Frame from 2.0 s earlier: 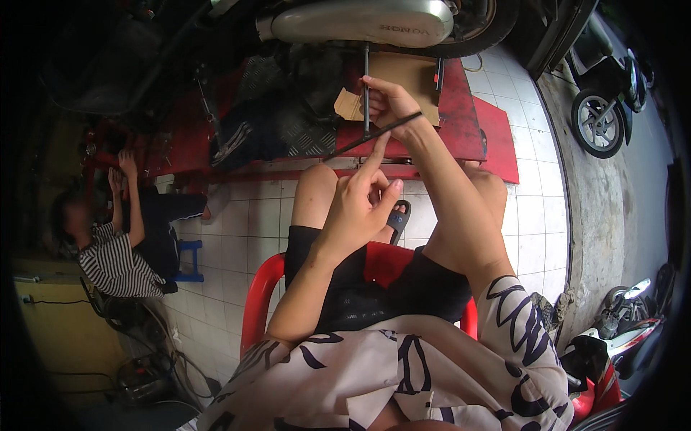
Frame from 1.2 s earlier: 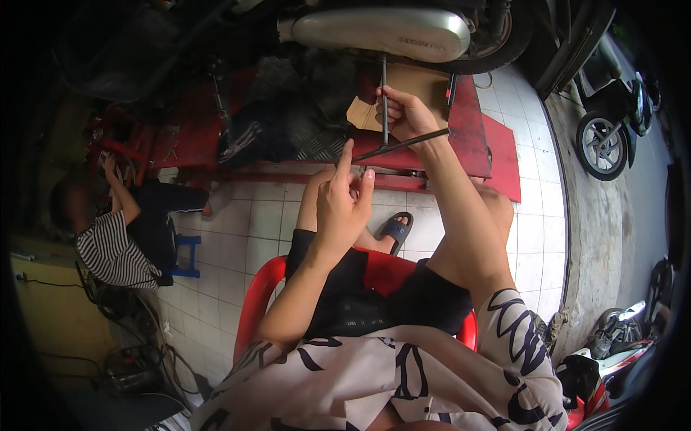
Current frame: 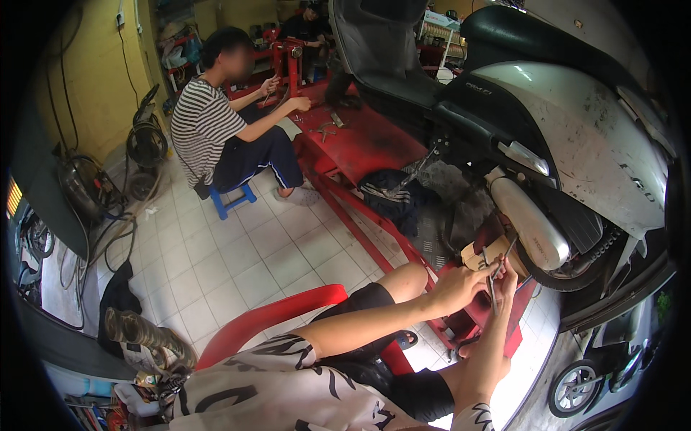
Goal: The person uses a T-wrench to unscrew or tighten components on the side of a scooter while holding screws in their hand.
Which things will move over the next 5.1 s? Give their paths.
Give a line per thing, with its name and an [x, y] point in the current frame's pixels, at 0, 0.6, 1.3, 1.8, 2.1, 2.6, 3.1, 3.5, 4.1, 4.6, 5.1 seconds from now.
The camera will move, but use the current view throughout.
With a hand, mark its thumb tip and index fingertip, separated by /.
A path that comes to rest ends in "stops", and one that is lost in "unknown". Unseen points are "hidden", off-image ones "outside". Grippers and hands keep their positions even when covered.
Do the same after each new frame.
metal T-handle wrench: [501, 264] [499, 267] [500, 266] [506, 267] [510, 270] [498, 286] [501, 280] [504, 275] [492, 268] stops
left hand: [484, 286]/[495, 261] [478, 296]/[469, 297] [477, 282]/[470, 287] [473, 283]/[471, 277] [505, 315]/[511, 308] [641, 251]/[642, 220] [513, 282]/[512, 277] [480, 276]/[475, 273] [478, 283]/[481, 259] [493, 296]/[492, 289] [487, 303]/[483, 300]
right hand: [507, 258]/[503, 257] [504, 265]/[497, 265] [505, 265]/[498, 265] [512, 260]/[505, 264] [511, 262]/[504, 266] [511, 264]/[507, 268] [506, 256]/[501, 258] [512, 260]/[504, 266] [503, 262]/[495, 267] stops

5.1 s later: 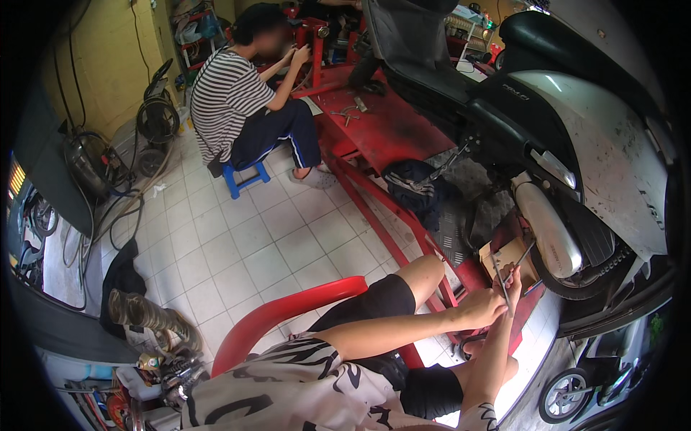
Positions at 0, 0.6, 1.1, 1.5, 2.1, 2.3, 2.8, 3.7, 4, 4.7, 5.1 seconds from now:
metal T-handle wrench: [510, 273] [510, 266] [519, 278] [526, 276] [511, 309] [512, 323] [521, 324] [519, 305] [527, 302] [521, 311] [521, 298]
small metal screw: hidden hidden hidden hidden hidden hidden [506, 246] [500, 261] stops
left hand: [505, 304]/[501, 300] [501, 289]/[511, 265] [506, 296]/[514, 275] [526, 305]/[523, 302] [498, 266]/[496, 268] [518, 238]/[519, 241] [506, 245]/[506, 247] [510, 334]/[506, 328] [525, 336]/[507, 333] [513, 303]/[514, 327] [496, 320]/[500, 317]
right hand: [520, 266]/[511, 271] [511, 256]/[504, 261] [527, 267]/[519, 270] [528, 265]/[521, 269] [514, 290]/[513, 301] [519, 303]/[516, 315] [534, 304]/[528, 317] [527, 290]/[519, 296] [530, 287]/[520, 294] [529, 297]/[522, 298] [533, 291]/[524, 293]

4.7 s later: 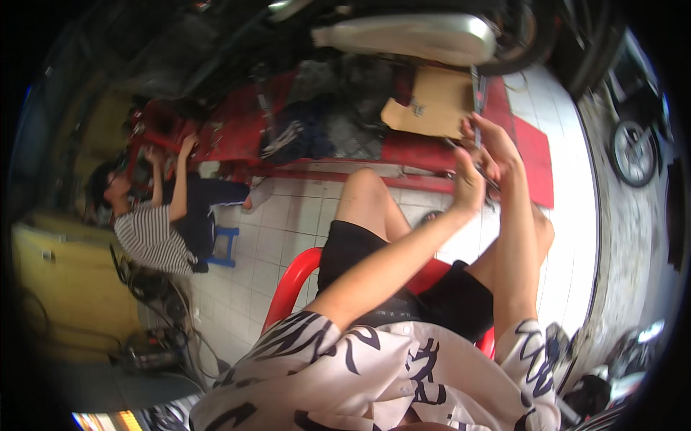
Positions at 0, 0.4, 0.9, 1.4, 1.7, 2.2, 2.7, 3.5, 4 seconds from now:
metal T-handle wrench: [478, 140] [461, 129] [470, 133] [474, 124] [473, 132] [467, 128] [470, 126] [472, 112] [462, 120]
left hand: [452, 147]/[488, 164] [457, 178]/[461, 169] [494, 207]/[485, 159] [489, 185]/[469, 142] [486, 174]/[461, 128] [469, 179]/[458, 152] [476, 150]/[473, 139] [478, 182]/[474, 136] [467, 182]/[452, 136]
right hand: [476, 115]/[468, 124] [466, 109]/[460, 120] [471, 101]/[467, 112] [477, 98]/[470, 104] [476, 100]/[471, 107] [470, 97]/[467, 107] [476, 92]/[465, 97] [476, 98]/[466, 103] [469, 95]/[461, 100]

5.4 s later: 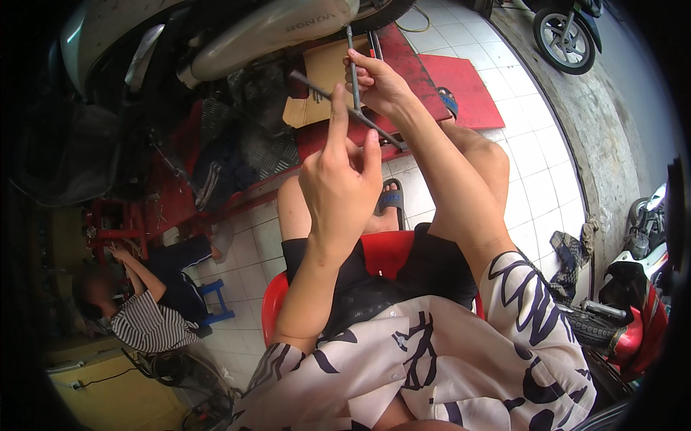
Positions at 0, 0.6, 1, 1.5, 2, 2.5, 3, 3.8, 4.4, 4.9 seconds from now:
metal T-handle wrench: [355, 86] [358, 92] [371, 79] [359, 71] [367, 87] [382, 82] [449, 71] [421, 74] [406, 60] [403, 59]
left hand: [374, 140]/[345, 94] [417, 172]/[390, 128] [423, 162]/[392, 118] [411, 153]/[367, 98] [427, 160]/[402, 119] [447, 157]/[437, 117] [334, 37]/[342, 30] [359, 70]/[369, 68] [424, 132]/[430, 107] [429, 130]/[432, 102]
right hand: [350, 50]/[347, 62] [366, 58]/[362, 68] [367, 44]/[363, 54] [354, 44]/[350, 56] [351, 49]/[352, 60] [380, 37]/[383, 51] [425, 29]/[430, 41] [398, 19]/[395, 35] [379, 14]/[378, 30] [373, 11]/[375, 27]

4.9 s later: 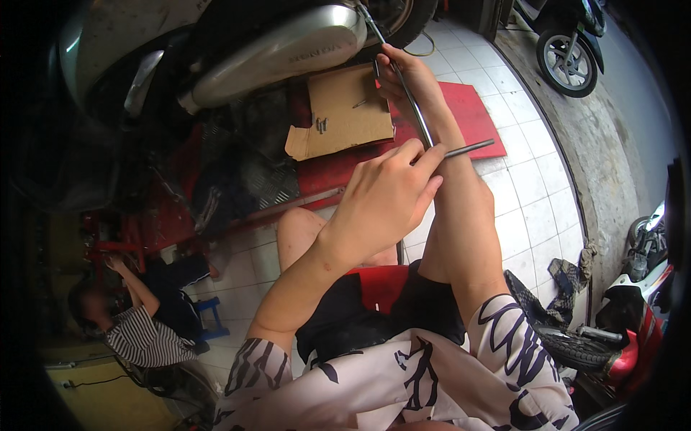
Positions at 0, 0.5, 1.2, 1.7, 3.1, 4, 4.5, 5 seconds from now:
metal T-handle wrench: [412, 102] [412, 97] [404, 102] [404, 95] [398, 86] [414, 82] [413, 83] [406, 81]
left hand: [435, 182]/[439, 152] [419, 171]/[441, 145] [408, 170]/[428, 148] [424, 162]/[421, 154] [364, 127]/[383, 118] [427, 193]/[399, 147] [467, 188]/[430, 130] [464, 162]/[419, 109]
right hand: [384, 45]/[385, 64] [381, 43]/[388, 63] [381, 41]/[387, 61] [384, 35]/[388, 55] [415, 85]/[402, 99] [428, 72]/[404, 69] [425, 62]/[401, 65] [418, 65]/[395, 67]

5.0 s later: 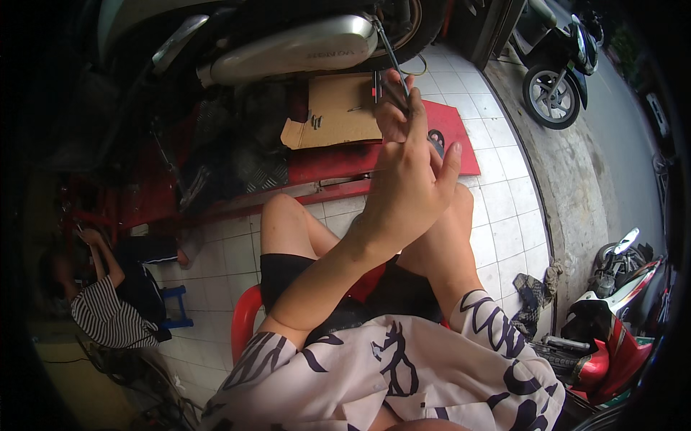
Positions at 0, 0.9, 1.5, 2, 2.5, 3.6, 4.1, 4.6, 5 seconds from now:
metal T-handle wrench: [403, 86] [395, 94] [396, 88] [397, 102] [391, 102] [402, 93] [388, 94] [404, 86] [396, 82]
left hand: [443, 149]/[410, 108] [433, 174]/[412, 131] [414, 162]/[369, 109] [434, 184]/[417, 131] [435, 186]/[417, 133] [447, 179]/[412, 128] [426, 170]/[383, 122] [419, 128]/[420, 142] [388, 142]/[352, 92]
right hand: [412, 77]/[394, 75] [402, 73]/[388, 76] [414, 72]/[399, 74] [397, 77]/[393, 92] [393, 78]/[391, 96] [393, 64]/[383, 69] [392, 64]/[380, 69] [412, 78]/[395, 86] [416, 93]/[398, 97]

